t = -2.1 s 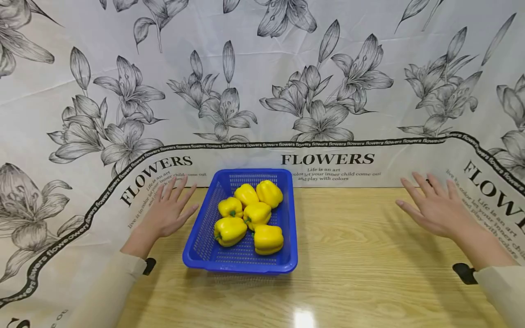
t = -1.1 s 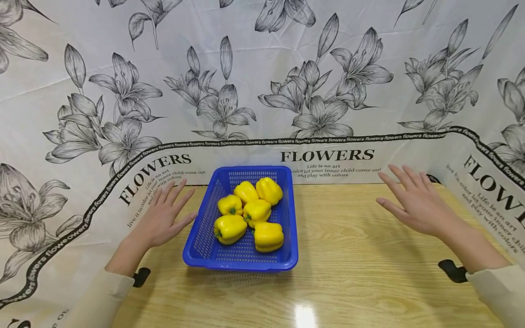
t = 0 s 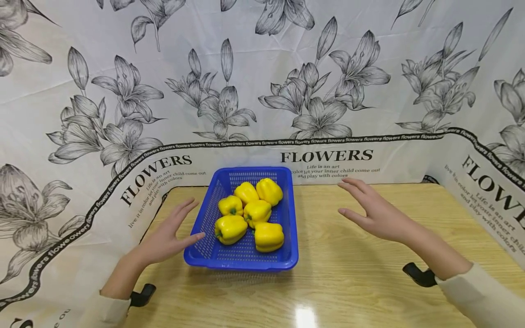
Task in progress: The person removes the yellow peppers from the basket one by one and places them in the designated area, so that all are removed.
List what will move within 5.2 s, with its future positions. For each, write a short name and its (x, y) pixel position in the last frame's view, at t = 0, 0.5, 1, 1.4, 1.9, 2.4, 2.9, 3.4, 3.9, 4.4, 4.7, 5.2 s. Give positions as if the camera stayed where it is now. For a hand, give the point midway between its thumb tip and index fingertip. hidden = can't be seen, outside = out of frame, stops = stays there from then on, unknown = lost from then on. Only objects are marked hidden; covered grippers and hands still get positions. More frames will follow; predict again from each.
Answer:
yellow bell pepper: (269, 237) (269, 237) (269, 237) (269, 237) (269, 237) (267, 238) (265, 242) (259, 239) (256, 231) (256, 225) (256, 224) (261, 219)
left hand: (210, 217) (213, 225) (215, 233) stops
right hand: (344, 196) (317, 205) (289, 217) (277, 223) (270, 231) (269, 239) (267, 239) (264, 236) (265, 226) (267, 220) (268, 218) (273, 211)

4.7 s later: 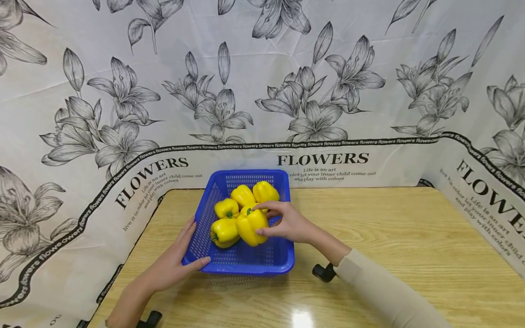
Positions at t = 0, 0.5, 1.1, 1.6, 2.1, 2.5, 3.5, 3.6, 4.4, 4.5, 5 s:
yellow bell pepper: (252, 227) (257, 222) (278, 204) (295, 194) (304, 191) (308, 193) (311, 197) stops
right hand: (264, 221) (269, 214) (289, 197) (307, 188) (317, 184) (319, 186) (324, 188) (324, 188) (330, 187) stops

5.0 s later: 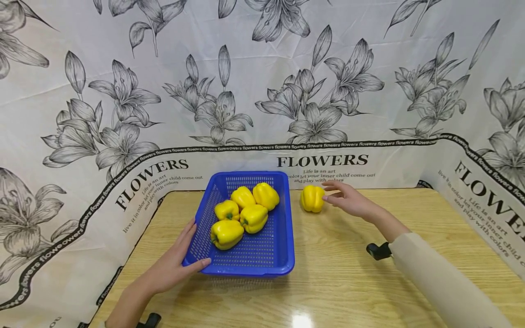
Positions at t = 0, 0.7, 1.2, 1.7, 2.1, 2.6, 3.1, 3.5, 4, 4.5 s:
yellow bell pepper: (253, 219) (253, 219) (253, 219) (253, 219) (253, 218) (254, 220) (252, 212) (257, 200) (277, 195) (305, 189)
right hand: (329, 190) (304, 199) (281, 206) (263, 213) (257, 216) (259, 219) (258, 208) (270, 194) (293, 185) (319, 178)

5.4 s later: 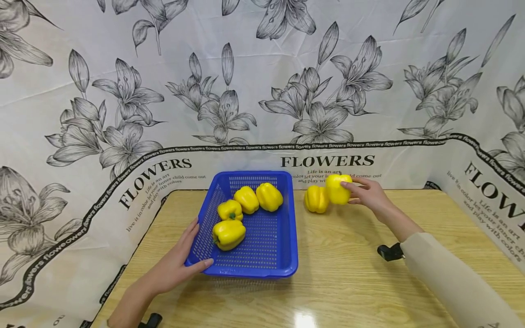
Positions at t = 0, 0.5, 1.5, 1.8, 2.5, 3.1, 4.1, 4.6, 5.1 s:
yellow bell pepper: (339, 189) (343, 195) (345, 200) stops
right hand: (353, 179) (357, 185) (359, 190) (361, 189) (353, 188) (325, 190) (253, 224) (237, 234) (229, 237)

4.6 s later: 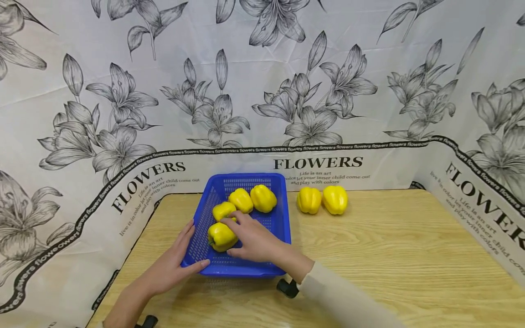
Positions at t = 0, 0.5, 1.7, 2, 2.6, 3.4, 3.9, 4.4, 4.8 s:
yellow bell pepper: (223, 236) (221, 237) (228, 249) (229, 246) (235, 233) (265, 214) (284, 205) (313, 199) (329, 196)
right hand: (232, 234) (224, 238) (232, 245) (234, 239) (248, 222) (277, 203) (295, 195) (324, 189) (340, 186)

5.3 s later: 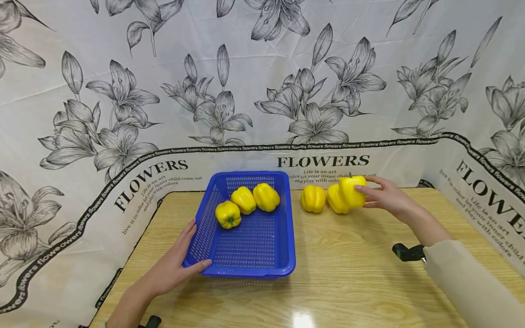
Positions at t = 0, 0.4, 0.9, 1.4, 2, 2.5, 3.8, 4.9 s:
yellow bell pepper: (353, 191) (363, 193) (372, 196) (371, 199) stops
right hand: (366, 180) (377, 183) (386, 187) (384, 189) (384, 190) (389, 191) (330, 181) (250, 191)

